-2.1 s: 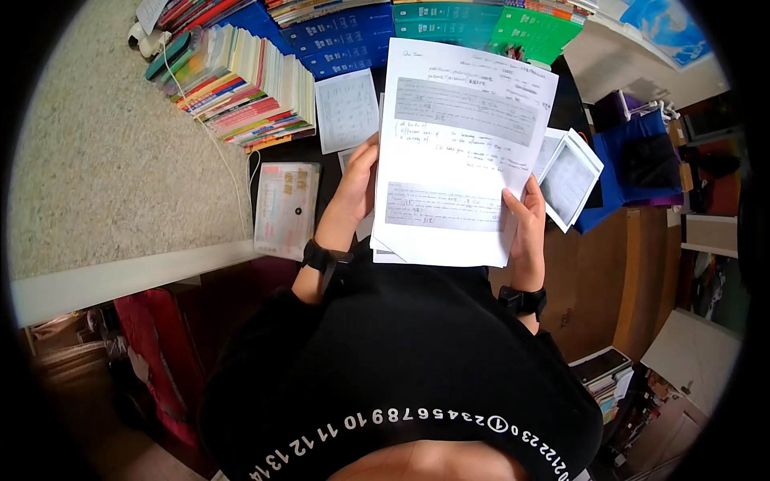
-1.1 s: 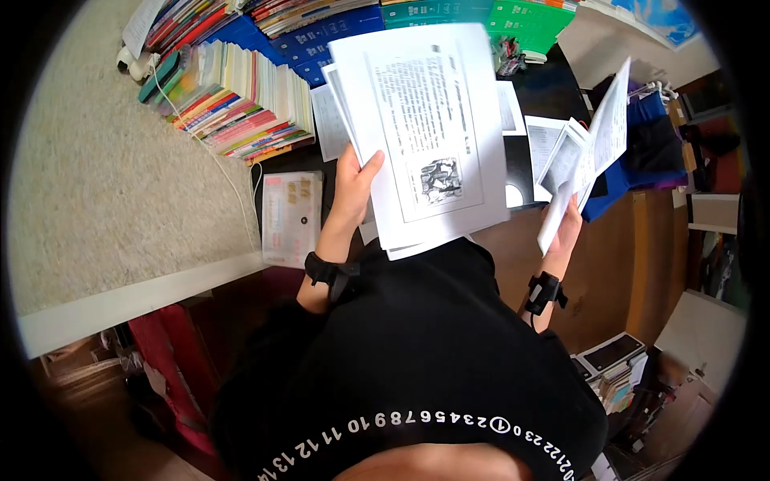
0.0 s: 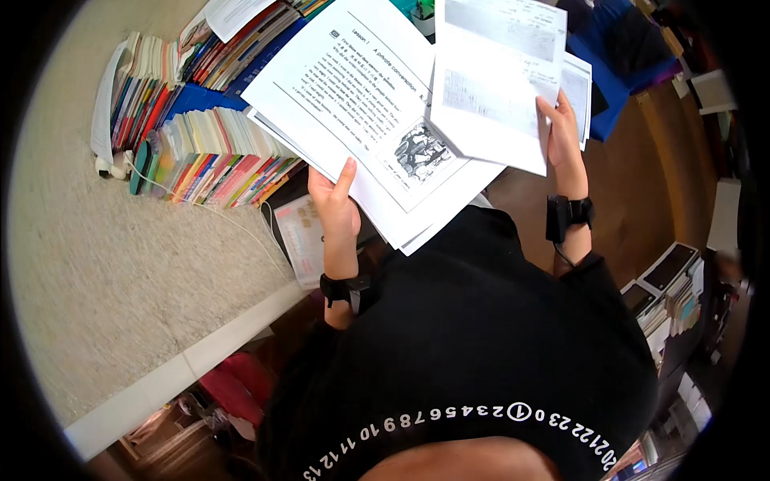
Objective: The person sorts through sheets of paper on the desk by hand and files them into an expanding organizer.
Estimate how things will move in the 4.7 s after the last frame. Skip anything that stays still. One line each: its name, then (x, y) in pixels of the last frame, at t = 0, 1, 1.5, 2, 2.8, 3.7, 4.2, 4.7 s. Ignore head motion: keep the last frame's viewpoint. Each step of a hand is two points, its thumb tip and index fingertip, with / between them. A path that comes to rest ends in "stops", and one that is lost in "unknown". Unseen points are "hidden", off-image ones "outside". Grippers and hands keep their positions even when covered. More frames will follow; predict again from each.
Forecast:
stack of printed and annotated papers: (463, 102) (442, 86) (433, 123) (409, 143) (394, 120) (349, 98) (446, 109) (425, 113)
left hand: (351, 160)/(332, 138) (358, 161)/(347, 143) (385, 166)/(382, 157) (356, 145)/(377, 138) (333, 165)/(326, 146) (319, 159)/(297, 136) (336, 152)/(329, 131) (342, 150)/(350, 142)
right hand: (540, 98)/(541, 82) (516, 103)/(513, 90) (487, 122)/(486, 109) (449, 140)/(439, 129) (535, 116)/(507, 110) (540, 105)/(508, 93) (517, 137)/(500, 121) (470, 119)/(468, 106)

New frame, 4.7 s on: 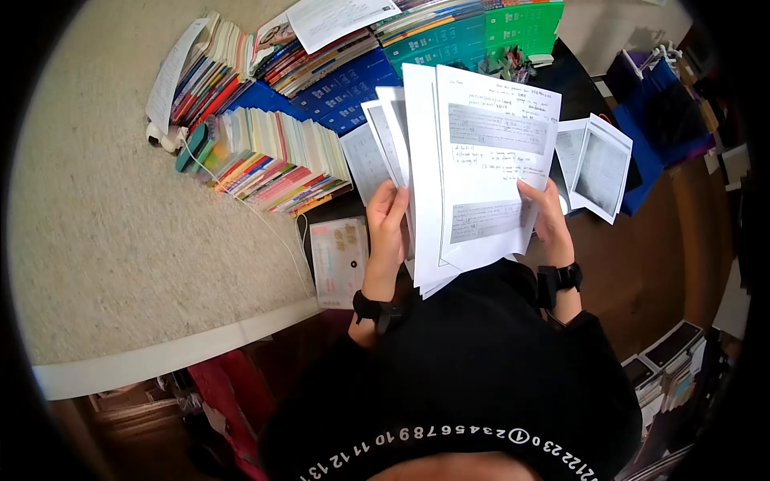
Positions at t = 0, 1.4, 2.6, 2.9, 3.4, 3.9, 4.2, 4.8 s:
stack of printed and annotated papers: (481, 171) (483, 182) (504, 204) (540, 200) (546, 205) hidden hidden hidden
photocopied sheet of dense handwritten notes: hidden hidden hidden hidden hidden (487, 185) (469, 176) (465, 193)
left hand: (405, 189)/(413, 183) (383, 185)/(400, 174) (434, 194)/(454, 183) (441, 204)/(450, 195) (433, 205)/(449, 207) (450, 209)/(460, 200) (422, 203)/(423, 190) (415, 199)/(406, 174)
right hand: (518, 183)/(517, 170) (533, 187)/(527, 174) unknown

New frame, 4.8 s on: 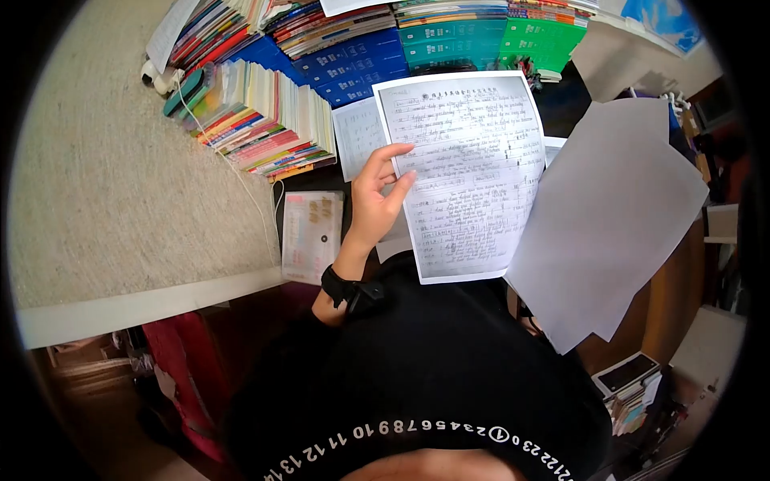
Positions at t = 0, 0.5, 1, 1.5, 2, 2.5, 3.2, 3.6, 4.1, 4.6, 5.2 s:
photocopied sheet of dense handwritten notes: (463, 178) (468, 174) (463, 189) (442, 177) (408, 195) (514, 190) (509, 198) (462, 215) (422, 200) (585, 183) (586, 183)
left hand: (412, 175)/(407, 148) (414, 174)/(387, 130) (421, 168)/(414, 149) (403, 163)/(390, 146) (399, 190)/(391, 172) (509, 182)/(507, 169) (494, 199)/(493, 191) (442, 222)/(438, 214) (402, 216)/(401, 212) (454, 230)/(455, 227) (476, 227)/(474, 218)

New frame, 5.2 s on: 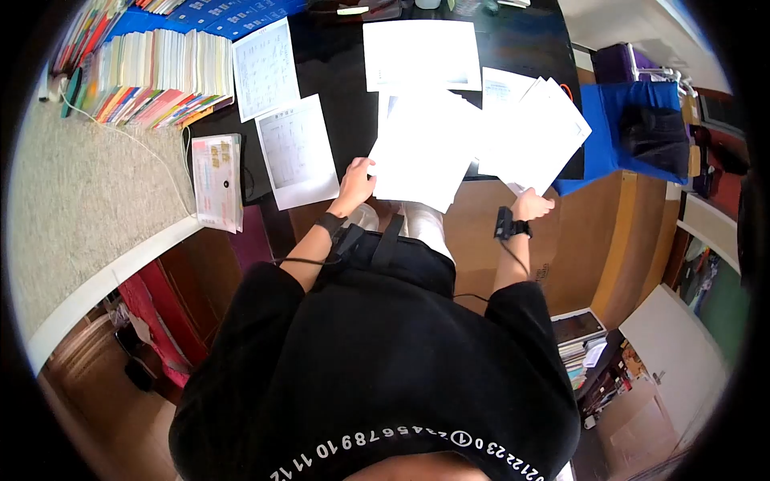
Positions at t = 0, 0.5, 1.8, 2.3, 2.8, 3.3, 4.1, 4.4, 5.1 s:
white-bordered handwritten essay sheet: (422, 55) (419, 52) (251, 179) (285, 202) (269, 193) (231, 190) (186, 185) (167, 178) (192, 176)
translucent expanding file organizer: (218, 182) (218, 182) (218, 182) (214, 181) (209, 181) (191, 194) (210, 184) (204, 186) (181, 195)
left hand: (373, 176)/(372, 165) (370, 185)/(368, 172) (234, 183)/(230, 169) (227, 201)/(215, 189) (181, 212)/(185, 207) (181, 211)/(179, 200) (183, 206)/(178, 190) (179, 210)/(174, 196) (166, 213)/(153, 193)
right hand: (535, 195)/(548, 200) (461, 79)/(483, 69) (260, 195)/(276, 183) (315, 209)/(327, 196) (296, 200)/(310, 188) (266, 197)/(278, 184) (231, 205)/(242, 191) (201, 193)/(211, 179) (221, 187)/(228, 182)

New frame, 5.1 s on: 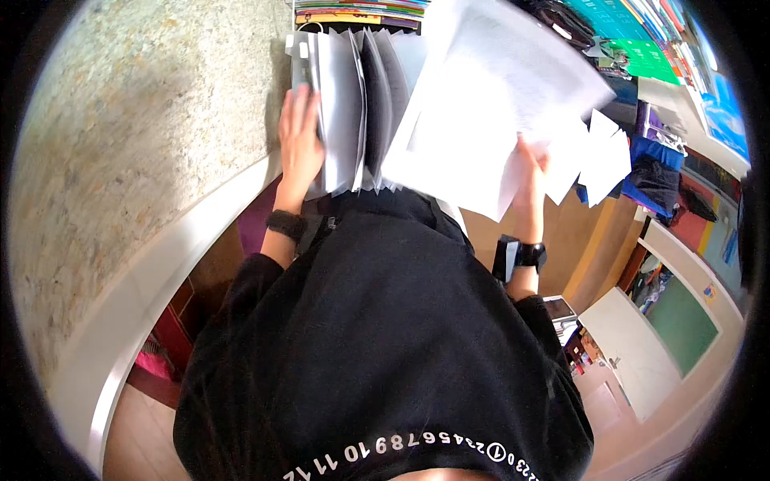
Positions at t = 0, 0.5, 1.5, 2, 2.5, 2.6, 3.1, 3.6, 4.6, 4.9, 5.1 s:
white-bordered handwritten essay sheet: (493, 108) (432, 133) (434, 124) (428, 123) (440, 139) (439, 140) (476, 122) (441, 125) (514, 106) (438, 117) (434, 121)
translucent expanding file organizer: (353, 111) (345, 110) (359, 102) (354, 102) (368, 94) (366, 95) (364, 105) (364, 98) (381, 111) (375, 109) (372, 106)
left hand: (307, 131)/(318, 87) (348, 98)/(326, 74) (391, 113)/(382, 104) (402, 118)/(388, 99) (398, 108)/(386, 100) (397, 106)/(384, 104) (385, 95)/(376, 104) (387, 101)/(372, 59) (397, 113)/(398, 90) (398, 108)/(399, 89) (393, 112)/(390, 102)
right hand: (521, 141)/(519, 138) (444, 143)/(431, 139) (449, 145)/(435, 141) (443, 145)/(427, 142) (467, 149)/(453, 145) (467, 152)/(453, 148) (501, 147)/(499, 145) (464, 151)/(462, 148) (528, 147)/(531, 140) (464, 164)/(470, 138) (473, 180)/(476, 144)

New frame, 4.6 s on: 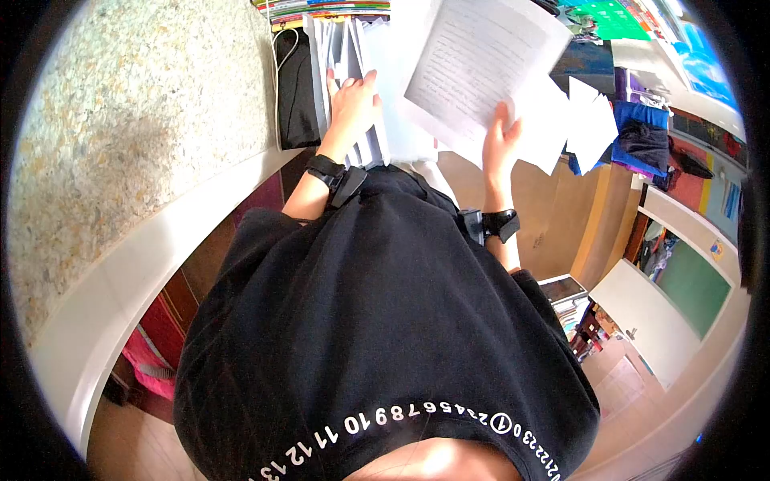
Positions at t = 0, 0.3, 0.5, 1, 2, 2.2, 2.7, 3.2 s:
white-bordered handwritten essay sheet: (481, 70) (409, 86) (405, 87) (427, 109) (385, 82) (385, 84) (381, 81) (377, 86)
left hand: (375, 96)/(373, 75) (375, 91)/(374, 75) (371, 96)/(368, 89) (379, 99)/(374, 86) (366, 98)/(366, 92) (367, 97)/(366, 91) (361, 97)/(359, 86) (365, 98)/(360, 83)
right hand: (501, 105)/(504, 99) (440, 126)/(442, 101) (451, 136)/(447, 101) (460, 121)/(457, 99) (416, 79)/(415, 67) (416, 94)/(417, 82) (416, 100)/(415, 89) (395, 114)/(395, 104)

